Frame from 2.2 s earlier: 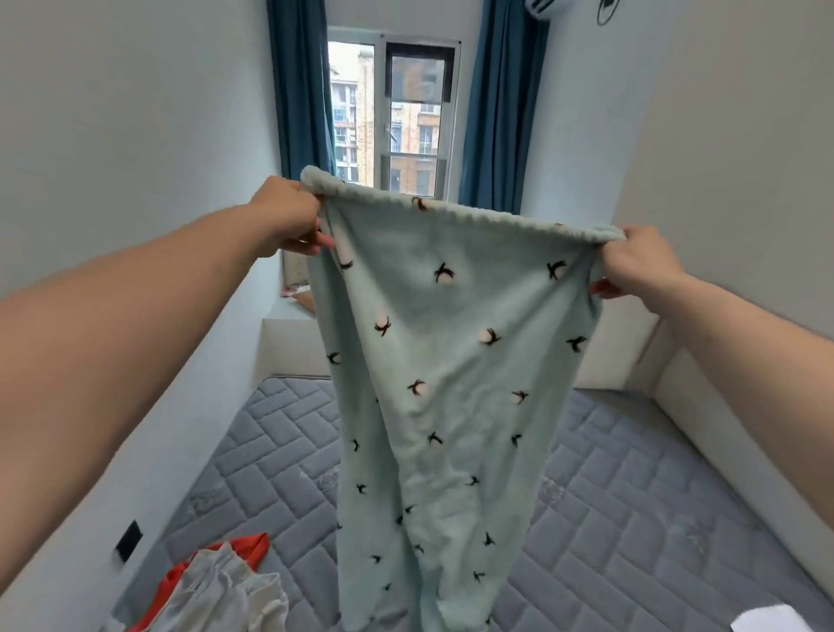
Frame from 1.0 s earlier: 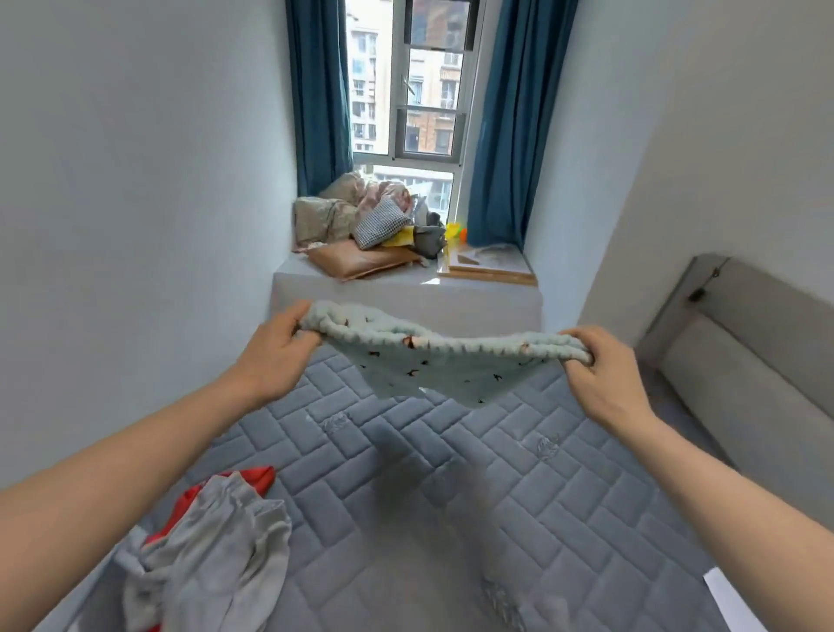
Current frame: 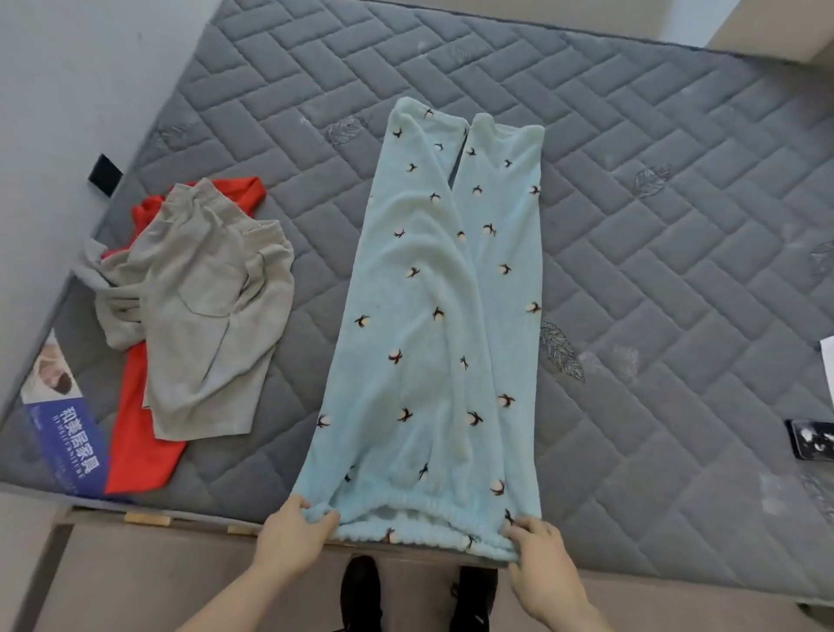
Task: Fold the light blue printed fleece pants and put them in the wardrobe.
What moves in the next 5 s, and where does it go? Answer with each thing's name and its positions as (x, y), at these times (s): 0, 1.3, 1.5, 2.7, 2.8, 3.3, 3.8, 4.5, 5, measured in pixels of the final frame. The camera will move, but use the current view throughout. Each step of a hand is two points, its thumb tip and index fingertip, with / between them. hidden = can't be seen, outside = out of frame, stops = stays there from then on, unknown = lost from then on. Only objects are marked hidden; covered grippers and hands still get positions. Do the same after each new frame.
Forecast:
light blue printed fleece pants: (437, 339) (443, 308) (473, 311) (488, 290) (489, 286) (495, 259) (501, 261) (494, 234) (493, 247)
left hand: (337, 512)/(314, 515) (363, 478)/(382, 435) (476, 484)/(491, 431) (494, 257)/(453, 246) (482, 258)/(448, 245) (551, 265)/(556, 260) (458, 233)/(388, 217) unknown
right hand: (512, 561)/(495, 525) (464, 460)/(468, 442) (529, 471)/(521, 461) (490, 336)/(492, 341) (494, 333)/(497, 338) (533, 359)/(541, 367) (535, 239)/(550, 224) (528, 130)/(517, 145) (504, 139)/(529, 129)

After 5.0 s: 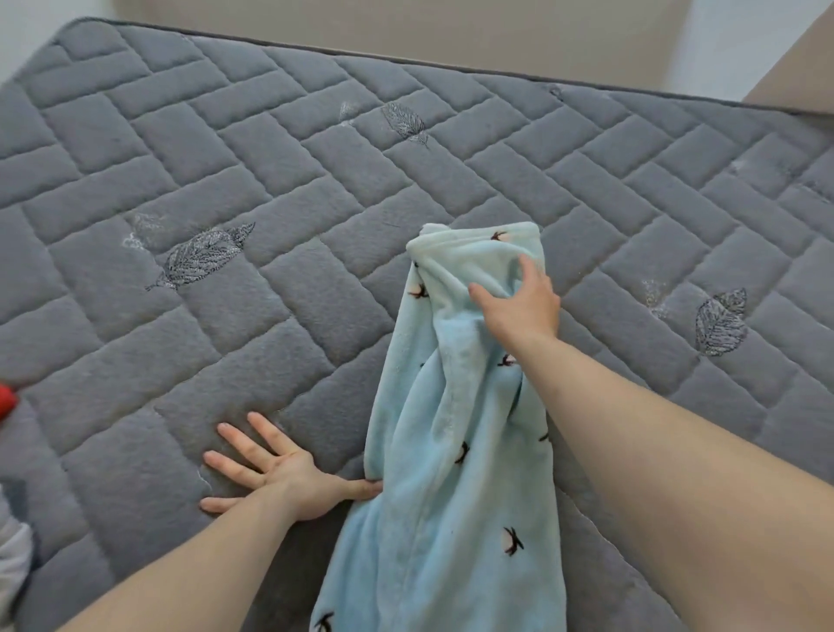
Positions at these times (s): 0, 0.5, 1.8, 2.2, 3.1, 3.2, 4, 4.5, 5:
light blue printed fleece pants: (463, 489) (424, 512) outside outside outside outside outside outside outside
left hand: (401, 480)/(246, 419) (395, 484)/(244, 419) outside outside unknown
right hand: (473, 282)/(517, 257) (437, 416)/(433, 388) outside outside unknown

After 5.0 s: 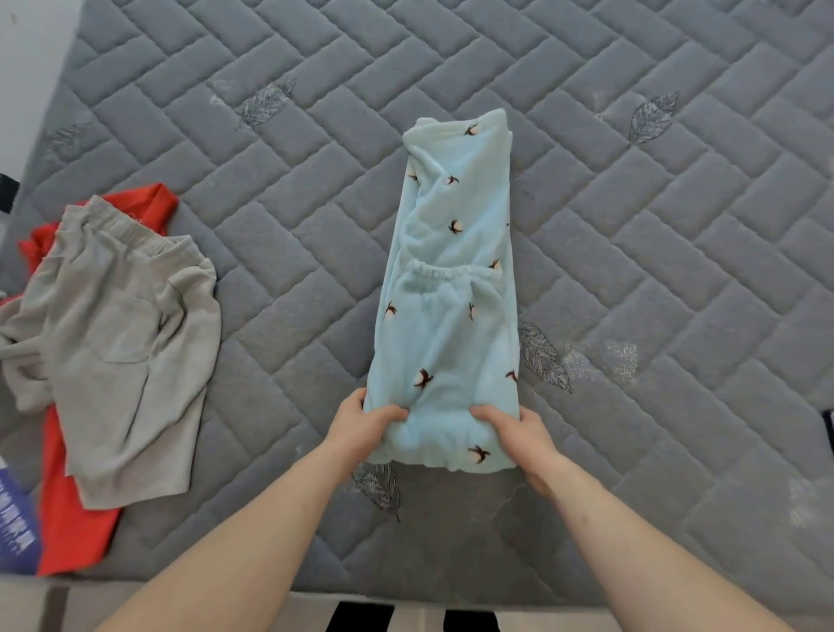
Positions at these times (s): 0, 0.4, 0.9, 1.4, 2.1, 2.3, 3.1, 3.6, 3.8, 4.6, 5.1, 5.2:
light blue printed fleece pants: (447, 306) (439, 436) (447, 427) (448, 327) (465, 337) (481, 383) (496, 418) outside outside hidden hidden hidden
left hand: (406, 416)/(389, 403) (384, 606)/(366, 583) (384, 441)/(399, 420) (403, 216)/(401, 247) (471, 397)/(455, 398) (541, 465)/(535, 477) (452, 369)/(447, 368) (537, 535)/(507, 507) outside unknown
right hand: (471, 415)/(477, 413) (461, 601)/(470, 593) (515, 466)/(503, 443) (541, 250)/(526, 265) (504, 367)/(526, 369) (544, 369)/(570, 365) (557, 409)/(572, 406) outside/(788, 613) outside unknown

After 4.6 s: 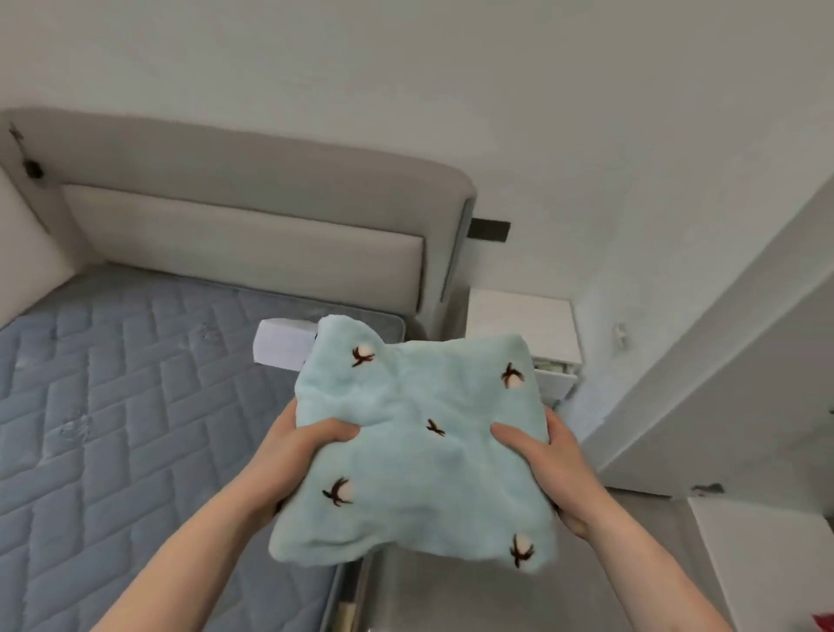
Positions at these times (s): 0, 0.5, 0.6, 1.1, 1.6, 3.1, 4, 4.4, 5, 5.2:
light blue printed fleece pants: (420, 446) (720, 340) (773, 326) outside outside hidden hidden hidden hidden hidden
left hand: (351, 432)/(347, 395) (688, 293)/(672, 266) (755, 267)/(739, 240) outside outside unknown
right hand: (484, 431)/(503, 406) (827, 338)/(832, 327) outside outside outside unknown

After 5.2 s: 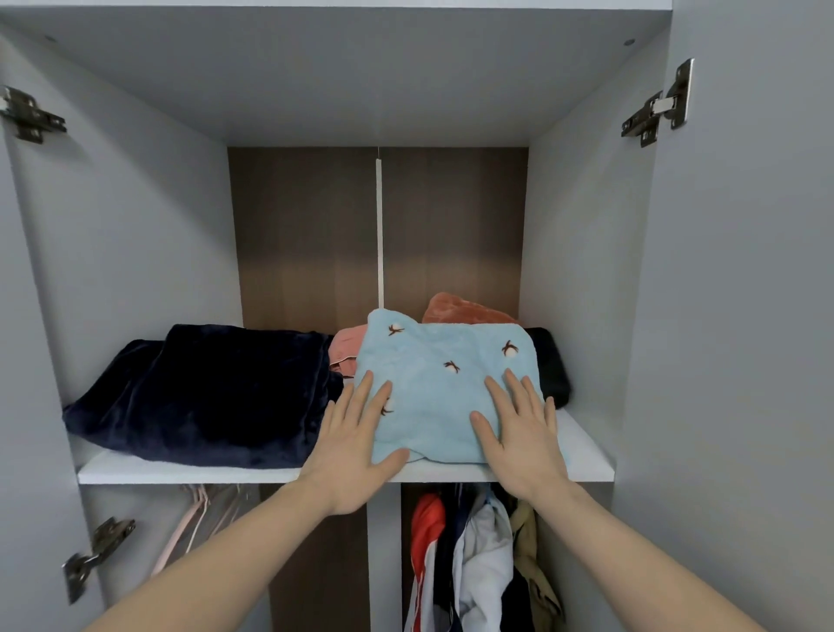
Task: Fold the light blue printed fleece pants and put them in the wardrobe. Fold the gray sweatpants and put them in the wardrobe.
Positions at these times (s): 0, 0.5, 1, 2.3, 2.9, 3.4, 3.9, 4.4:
left hand: (405, 443)/(386, 378) (316, 509)/(321, 442) outside unknown
right hand: (478, 409)/(490, 375) (411, 481)/(415, 432) outside/(104, 627) unknown

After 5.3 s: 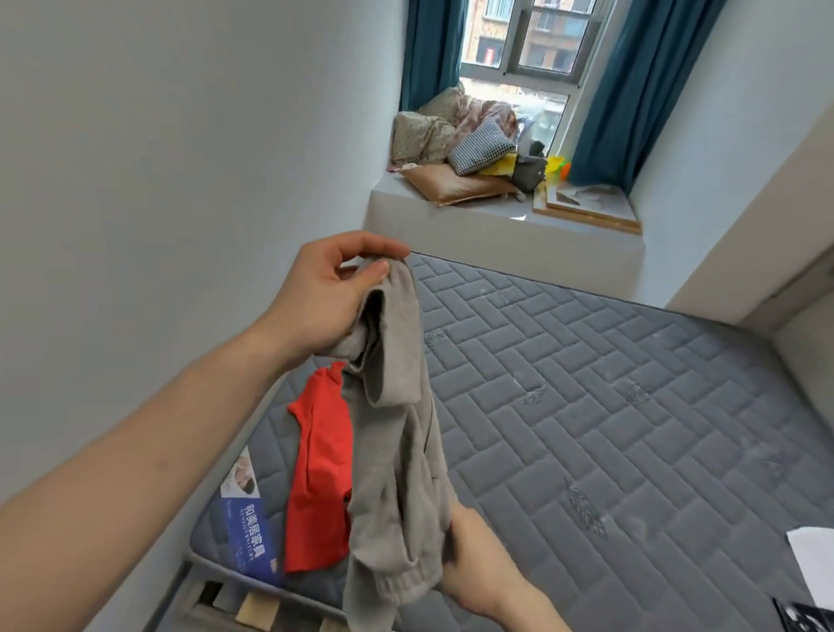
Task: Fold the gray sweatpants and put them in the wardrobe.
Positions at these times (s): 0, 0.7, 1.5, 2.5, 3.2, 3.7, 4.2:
gray sweatpants: (394, 450) (505, 504) (420, 470) (476, 593) (607, 331) (540, 451) (493, 524)
left hand: (382, 265)/(404, 258) (453, 495)/(452, 420) (421, 346)/(425, 353) (367, 503)/(372, 513) (549, 263)/(544, 262) (488, 448)/(490, 438) (428, 591)/(434, 582)
right hand: (397, 561)/(405, 494) (477, 418)/(483, 406) (553, 489)/(548, 479) (647, 606)/(617, 605) (774, 339)/(756, 332) (631, 492)/(626, 483) (549, 628)/(544, 616)

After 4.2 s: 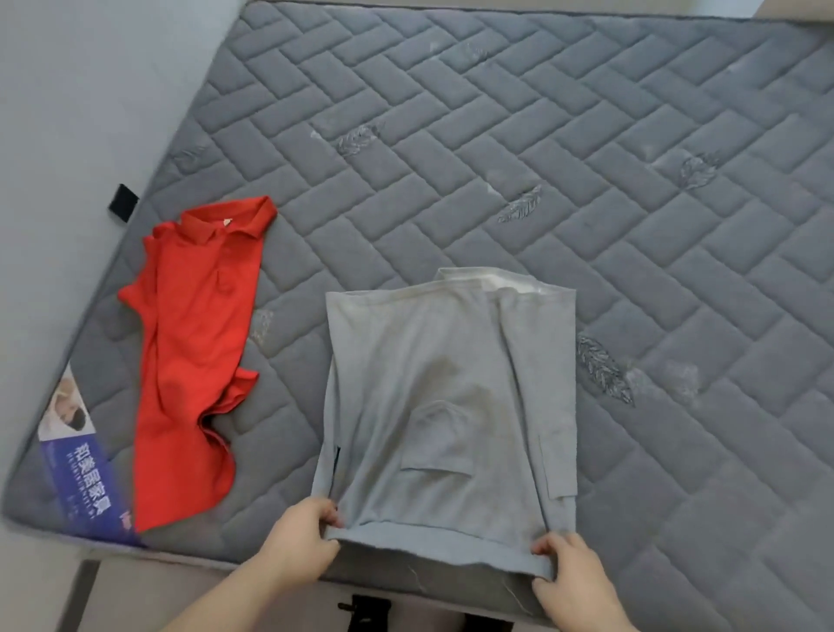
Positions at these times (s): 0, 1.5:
gray sweatpants: (450, 417) (533, 423)
left hand: (334, 546)/(346, 529) (578, 546)/(577, 473)
right hand: (534, 574)/(527, 555) (640, 550)/(618, 527)

